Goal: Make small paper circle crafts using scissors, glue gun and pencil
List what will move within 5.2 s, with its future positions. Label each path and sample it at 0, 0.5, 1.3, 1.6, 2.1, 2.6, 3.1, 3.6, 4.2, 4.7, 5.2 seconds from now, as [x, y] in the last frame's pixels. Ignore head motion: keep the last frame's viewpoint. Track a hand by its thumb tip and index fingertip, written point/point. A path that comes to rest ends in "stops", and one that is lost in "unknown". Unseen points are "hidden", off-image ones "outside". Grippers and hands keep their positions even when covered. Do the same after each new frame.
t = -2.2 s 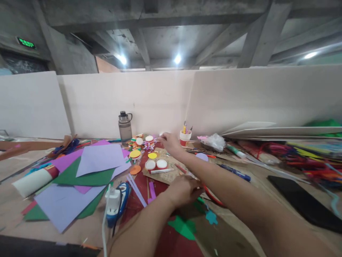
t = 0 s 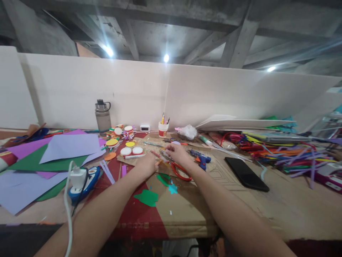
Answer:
thin orange stick: hidden [160, 153] [162, 151] [161, 150] [161, 145] [156, 148] [165, 140] [167, 120] [160, 119] hidden hidden
right hand: [167, 152]/[165, 151] [167, 146]/[166, 145] [165, 147]/[164, 147] [164, 146]/[164, 146] [162, 144]/[162, 140] [155, 156]/[153, 150] [164, 138]/[165, 142] [169, 121]/[167, 123] [163, 117]/[161, 118] [160, 121]/[159, 121] [159, 114]/[159, 117]

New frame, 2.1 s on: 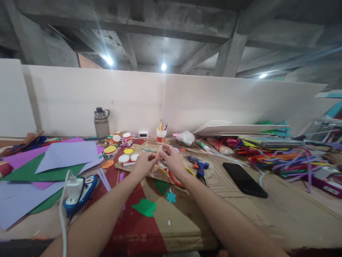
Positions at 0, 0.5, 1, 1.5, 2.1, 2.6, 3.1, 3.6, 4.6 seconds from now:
thin orange stick: [159, 153] [154, 155] [163, 147] [165, 128] [158, 126] hidden hidden hidden hidden
left hand: [158, 158]/[158, 161] [158, 157]/[156, 158] [145, 147]/[146, 153] [140, 144]/[142, 154] [178, 189]/[170, 193] [178, 191]/[173, 194] [157, 154]/[156, 162] [146, 142]/[148, 149] [151, 147]/[150, 152]
right hand: [160, 151]/[160, 147] [153, 163]/[152, 158] [163, 145]/[163, 149] [167, 128]/[165, 130] [161, 123]/[160, 124] [158, 128]/[158, 127] [157, 121]/[157, 124] [150, 150]/[147, 145] [149, 152]/[150, 150]

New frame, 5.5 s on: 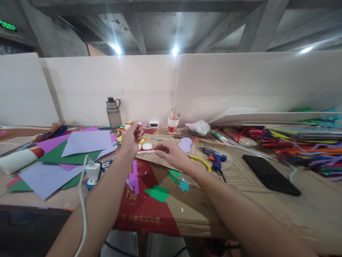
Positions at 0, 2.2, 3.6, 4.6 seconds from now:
round white-topped cap craft: [131, 128] hidden [136, 147] [136, 147]
white bottle cap: [147, 146] [148, 142] [165, 137] [170, 134]
left hand: [139, 122]/[140, 126] [153, 143]/[150, 142] [163, 135]/[165, 138] [153, 133]/[160, 134]
right hand: [155, 151]/[154, 151] [166, 142]/[165, 143] [163, 141]/[163, 135] [173, 130]/[169, 132]

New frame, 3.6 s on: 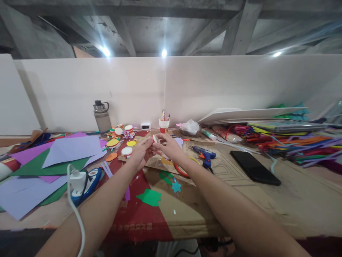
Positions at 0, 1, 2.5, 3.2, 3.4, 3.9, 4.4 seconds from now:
white bottle cap: [156, 139] [161, 136] hidden [155, 154] [152, 160] stops
orange bottle cap: [150, 145] [147, 146] [145, 140] [142, 138] [139, 139] stops
small purple paper circle: hidden [148, 141] [158, 159] stops
left hand: [153, 137]/[156, 140] [143, 136]/[151, 136] [142, 136]/[149, 134] [137, 135]/[144, 130] [135, 136]/[142, 132] [135, 133]/[143, 135] [133, 132]/[140, 136]
right hand: [154, 143]/[154, 137] [163, 132]/[159, 134] [158, 139]/[157, 142] [152, 161]/[151, 153] [148, 164]/[148, 155] [175, 153]/[176, 150] [184, 166]/[179, 159]

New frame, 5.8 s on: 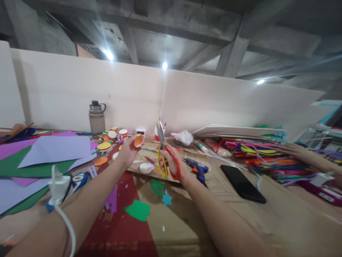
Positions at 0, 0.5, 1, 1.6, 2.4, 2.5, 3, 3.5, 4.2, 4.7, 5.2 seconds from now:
red and yellow scissors: [166, 153] [144, 163] [136, 164] [138, 164] [136, 165] [136, 165] [135, 163] [140, 163] [138, 164] [135, 164] [139, 166]
left hand: [137, 135]/[139, 134] [131, 139]/[134, 136] [132, 140]/[136, 136] [133, 141]/[137, 137] [134, 141]/[138, 136] [133, 141]/[138, 136] [132, 138]/[135, 135] [135, 139]/[140, 136] stops
right hand: [159, 151]/[161, 150] [147, 164]/[148, 163] [145, 166]/[151, 168] [145, 165]/[152, 170] [146, 164]/[153, 171] [147, 164]/[153, 171] [145, 164]/[151, 167] [143, 164]/[150, 168] [145, 162]/[150, 168] [145, 161]/[151, 169] [145, 164]/[148, 169]

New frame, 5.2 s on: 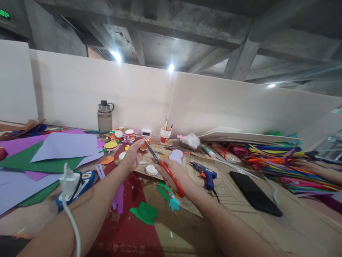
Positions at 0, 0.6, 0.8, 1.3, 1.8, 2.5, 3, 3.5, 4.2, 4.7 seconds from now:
red and yellow scissors: [164, 169] [170, 166] [170, 164] stops
left hand: [144, 140]/[148, 139] [139, 136]/[141, 142] [141, 137]/[142, 142] [146, 142]/[144, 142] [146, 143]/[143, 144] [143, 144]/[142, 146] [146, 145]/[144, 146] [149, 147]/[147, 145] stops
right hand: [153, 166]/[156, 171] [160, 160]/[160, 160] [165, 161]/[163, 158] [165, 162]/[164, 158] [164, 161]/[164, 158] [164, 164]/[161, 158] [164, 165]/[160, 158] [164, 161]/[164, 159] [163, 161]/[164, 160] [166, 162]/[165, 159]

